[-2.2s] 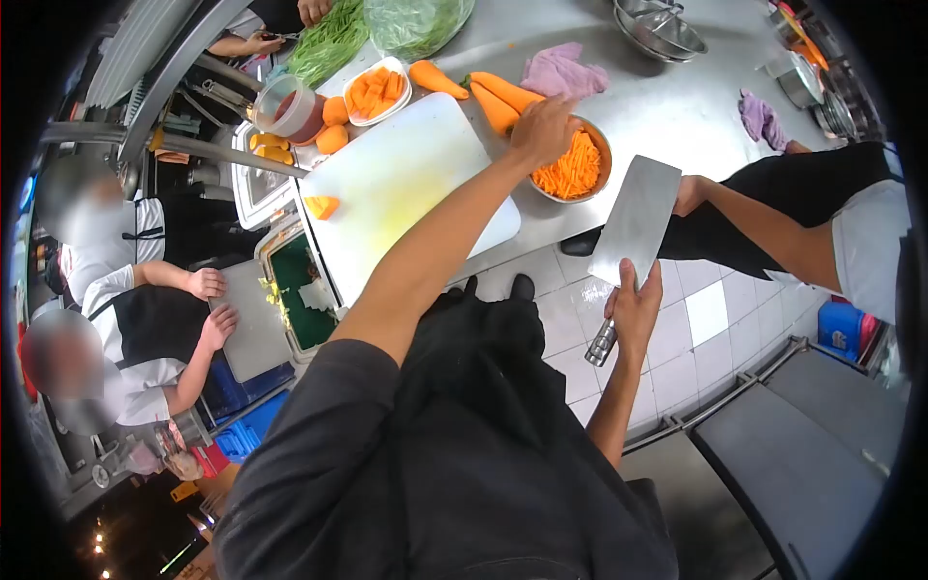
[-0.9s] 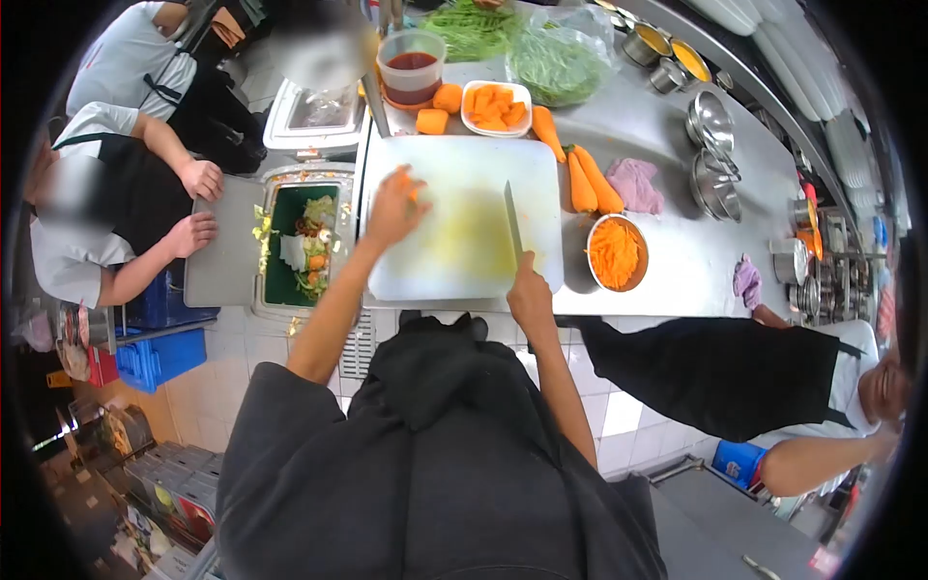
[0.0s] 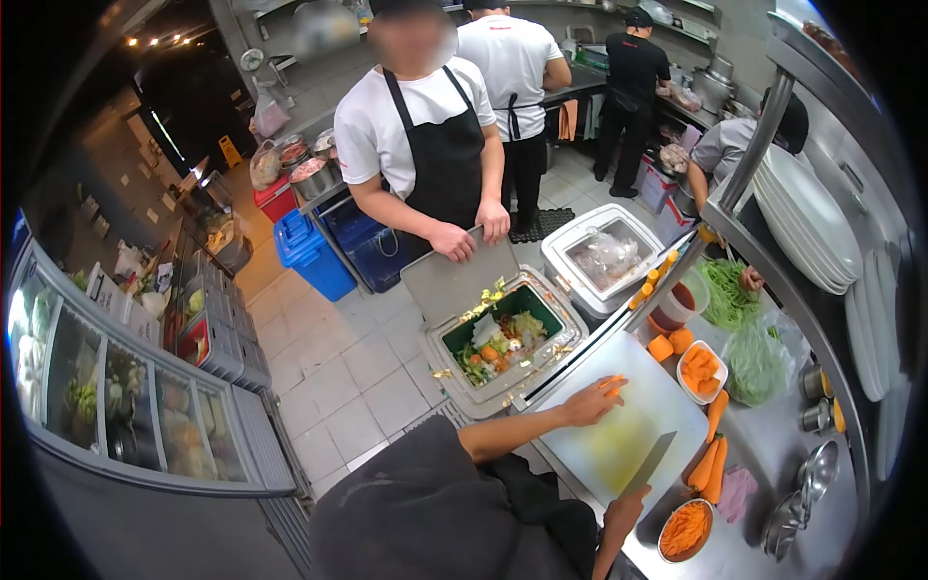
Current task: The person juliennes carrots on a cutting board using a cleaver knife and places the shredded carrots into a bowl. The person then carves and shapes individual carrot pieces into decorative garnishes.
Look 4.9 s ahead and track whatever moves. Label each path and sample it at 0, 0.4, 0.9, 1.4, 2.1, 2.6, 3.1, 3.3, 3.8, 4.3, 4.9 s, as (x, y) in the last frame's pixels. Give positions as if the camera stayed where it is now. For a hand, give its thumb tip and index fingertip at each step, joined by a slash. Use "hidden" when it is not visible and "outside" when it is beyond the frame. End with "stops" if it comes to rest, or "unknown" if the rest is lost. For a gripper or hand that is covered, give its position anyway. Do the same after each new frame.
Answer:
steel cleaver: (648, 467) (647, 471) (650, 468) (648, 468) (651, 466) (652, 466) (656, 466) (650, 468) (629, 473) (618, 480) (621, 474)
wedge-shaped carrot chunk: (613, 387) (610, 389) (610, 389) (610, 389) (610, 389) (610, 389) (615, 451) (617, 451) (617, 459) stops
left hand: (611, 404)/(619, 399) (535, 111)/(477, 63) (471, 215)/(462, 189) (645, 266)/(652, 258) (714, 405)/(736, 359) (744, 393)/(755, 364) (623, 450)/(629, 443) (619, 443)/(626, 435) (620, 457)/(627, 455) stops
right hand: (626, 497)/(640, 485) (632, 490)/(649, 476) (631, 496)/(643, 489) (630, 493)/(643, 490) (624, 500)/(641, 491) (631, 499)/(647, 488) (628, 502)/(643, 493) (614, 506)/(629, 499) (594, 511)/(608, 504) (581, 514)/(595, 510) (585, 508)/(599, 504)

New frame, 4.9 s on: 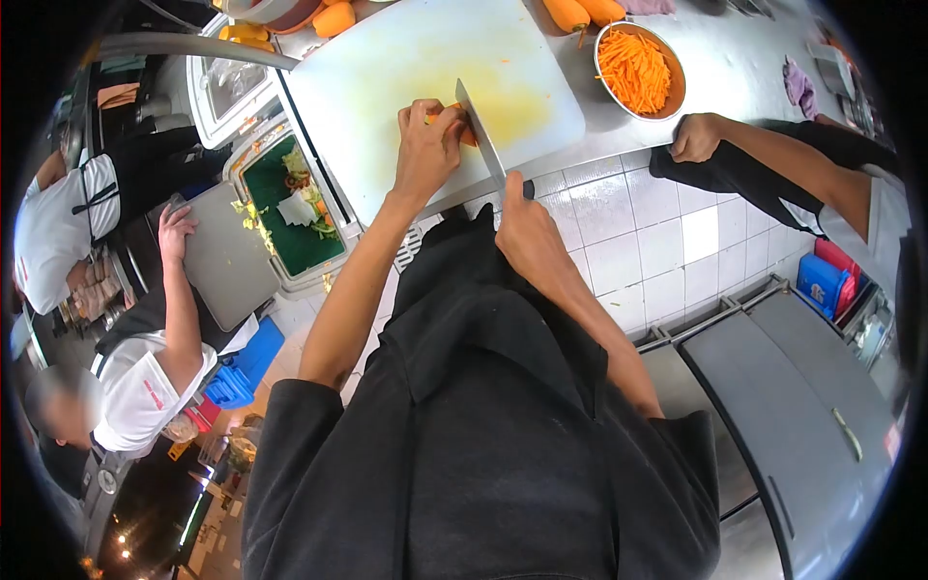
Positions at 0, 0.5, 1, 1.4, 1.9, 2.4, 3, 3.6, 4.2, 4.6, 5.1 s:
steel cleaver: (483, 139) (517, 132) (565, 129) (566, 126) (529, 102) (526, 100) (518, 96) (566, 114) (572, 131) (555, 121) (544, 120)
thin carrot slice / julienne strips: hidden (483, 110) (506, 89) (505, 83) (503, 83) (501, 84) (490, 80) (501, 77) (518, 88) (509, 89) (499, 91)
left hand: (457, 124)/(459, 113) (458, 122)/(458, 113) (516, 95)/(500, 81) (501, 89)/(494, 82) (482, 79)/(490, 76) (482, 76)/(490, 74) (481, 76)/(485, 74) (468, 60)/(466, 58) (486, 30)/(539, 61) (460, 40)/(545, 59) (442, 52)/(513, 61)
right hand: (510, 210)/(514, 188) (540, 173)/(552, 155) (577, 172)/(590, 152) (575, 174)/(588, 157) (561, 165)/(561, 140) (561, 157)/(562, 135) (550, 149)/(551, 125) (574, 150)/(586, 123) (585, 168)/(583, 137) (570, 155)/(567, 130) (563, 153)/(560, 126)

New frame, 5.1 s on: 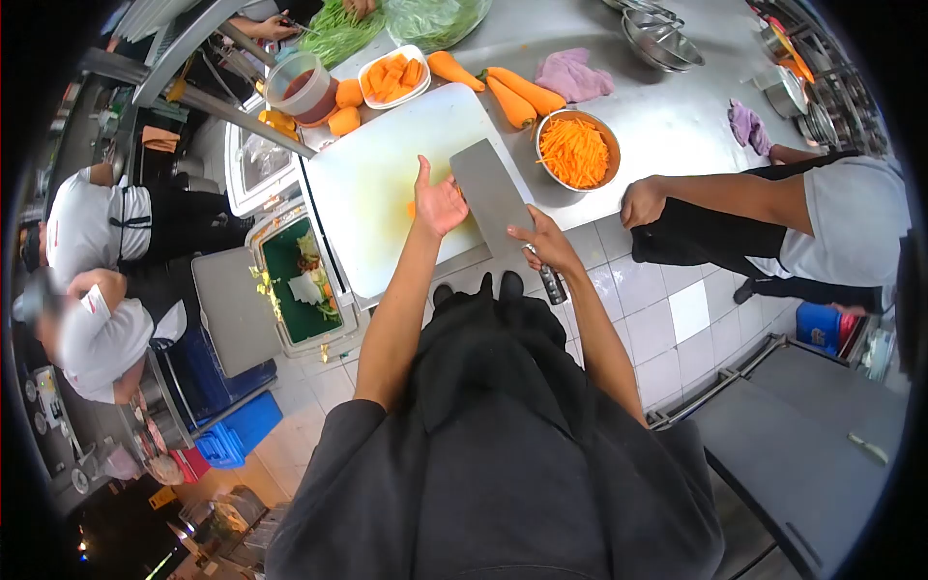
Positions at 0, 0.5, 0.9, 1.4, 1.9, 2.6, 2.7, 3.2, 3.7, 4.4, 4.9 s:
steel cleaver: (494, 202) (514, 196) (520, 196) (500, 202) (535, 229) (494, 235) (526, 225) (592, 213) (602, 226) (480, 196) (479, 195)
left hand: (417, 151)/(471, 156) (428, 154)/(460, 165) (465, 153)/(460, 162) (430, 152)/(476, 165) (462, 155)/(454, 141) (487, 157)/(478, 139) (521, 149)/(517, 127) (579, 100)/(576, 89) (474, 71)/(467, 56) (409, 226)/(414, 188) (427, 244)/(409, 197)
right hand: (509, 227)/(510, 206) (523, 222)/(526, 209) (529, 222)/(531, 211) (511, 227)/(512, 215) (537, 256)/(545, 252) (491, 241)/(502, 225) (516, 239)/(540, 217) (585, 239)/(595, 237) (599, 259)/(607, 254) (499, 235)/(503, 219) (498, 236)/(504, 221)

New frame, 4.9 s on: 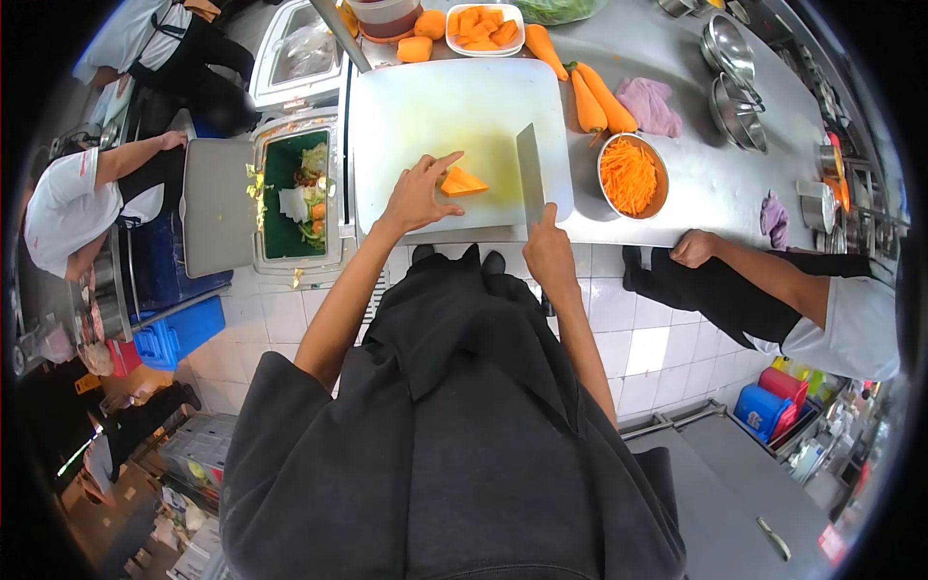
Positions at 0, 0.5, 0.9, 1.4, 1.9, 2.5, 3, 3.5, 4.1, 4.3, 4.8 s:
steel cleaver: (531, 180) (532, 181) (532, 182) (560, 214) (561, 253) (561, 263) (541, 214) (529, 211) (528, 207) stops
wedge-shaped carrot chunk: (461, 181) (456, 176) (447, 178) (488, 187) (516, 212) (531, 197) (482, 179) stops
left hand: (459, 205)/(461, 152) (463, 193)/(451, 159) (440, 201)/(452, 160) (497, 197)/(483, 184) (516, 225)/(524, 198) (528, 212)/(546, 192) (479, 191)/(493, 170) stops
right hand: (534, 226)/(544, 214) (537, 228)/(543, 220) (535, 233)/(545, 218) (559, 245)/(566, 234) (561, 282)/(563, 267) (560, 290)/(560, 274) (543, 248)/(548, 231) (536, 245)/(541, 232) (539, 240)/(545, 224) (539, 239)/(550, 227) (539, 235)/(556, 220)

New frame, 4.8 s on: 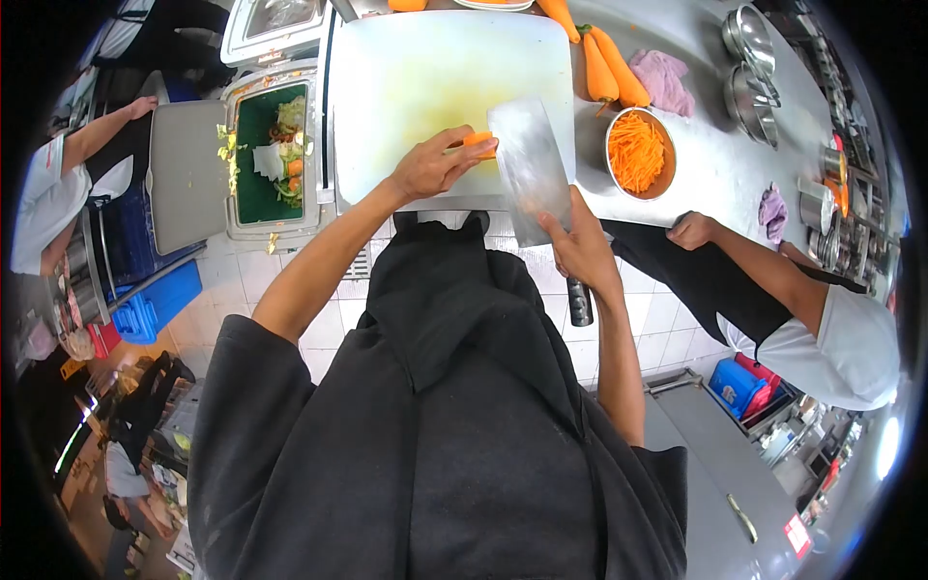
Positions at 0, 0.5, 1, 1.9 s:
steel cleaver: (531, 174) (527, 170) (524, 169) (513, 162)
right hand: (541, 214)/(560, 195) (535, 206)/(548, 192) (536, 206)/(549, 187) (519, 203)/(547, 175)

